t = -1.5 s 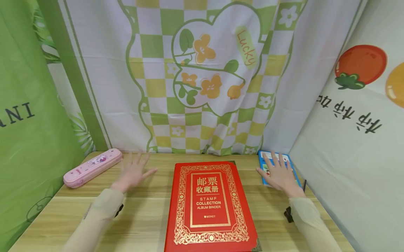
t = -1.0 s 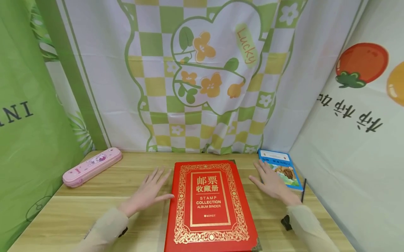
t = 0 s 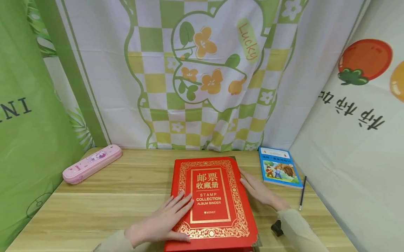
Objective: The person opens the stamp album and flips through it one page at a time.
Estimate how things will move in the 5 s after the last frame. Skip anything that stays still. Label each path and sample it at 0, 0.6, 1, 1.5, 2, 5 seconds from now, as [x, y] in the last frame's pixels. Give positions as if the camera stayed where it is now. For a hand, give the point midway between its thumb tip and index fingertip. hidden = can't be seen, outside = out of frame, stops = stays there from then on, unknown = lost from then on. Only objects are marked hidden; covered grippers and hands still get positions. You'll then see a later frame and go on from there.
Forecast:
red stamp album: [209, 202] [207, 196] [198, 196] [195, 200] [195, 202] [174, 208]
left hand: [196, 217] [190, 216] [183, 196] [190, 156] [188, 148] [98, 201]
right hand: [242, 172] [238, 158] [221, 143] [198, 134] [192, 136] [236, 191]

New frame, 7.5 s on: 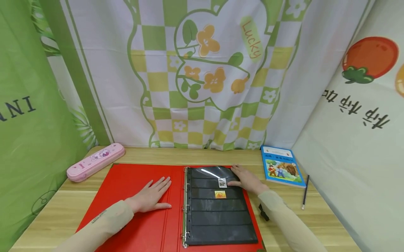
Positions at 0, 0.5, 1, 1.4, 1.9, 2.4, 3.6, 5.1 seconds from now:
right hand: [232, 175] [235, 172] [242, 184] [243, 184] [237, 165] [219, 151] [204, 149] [214, 163]

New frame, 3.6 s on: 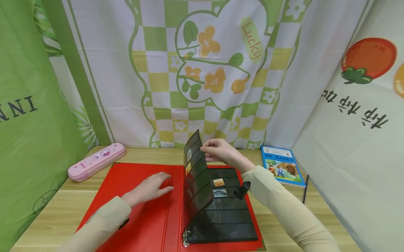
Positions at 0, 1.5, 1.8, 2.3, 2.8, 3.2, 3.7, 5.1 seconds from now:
left hand: [176, 182] [154, 182] [133, 192] [121, 213] [124, 217] [127, 217] [140, 200] unknown
right hand: [204, 149] [214, 162] [222, 173] [229, 177] stops

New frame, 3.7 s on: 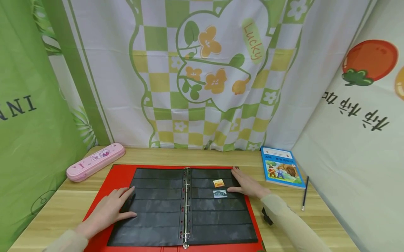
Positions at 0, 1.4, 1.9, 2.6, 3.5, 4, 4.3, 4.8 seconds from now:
right hand: [232, 178] [232, 179] [240, 181] [241, 172] [220, 148] [210, 145] [205, 144] [194, 145]

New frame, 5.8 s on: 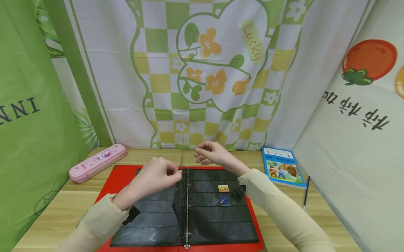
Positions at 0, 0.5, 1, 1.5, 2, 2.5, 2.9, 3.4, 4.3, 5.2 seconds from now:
left hand: [178, 178] [144, 186] [125, 207] [126, 217] [130, 212] [144, 203] [145, 206] unknown
right hand: [198, 151] [219, 171] [228, 177] [232, 178] [233, 180] [233, 179] [233, 180] [232, 181] [243, 179] [224, 149]

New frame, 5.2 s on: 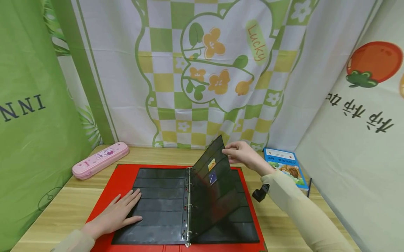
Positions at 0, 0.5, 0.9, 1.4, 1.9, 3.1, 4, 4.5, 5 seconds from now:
right hand: [226, 149] [216, 142] [209, 143] [196, 143] [192, 145] [227, 178] [234, 180] stops

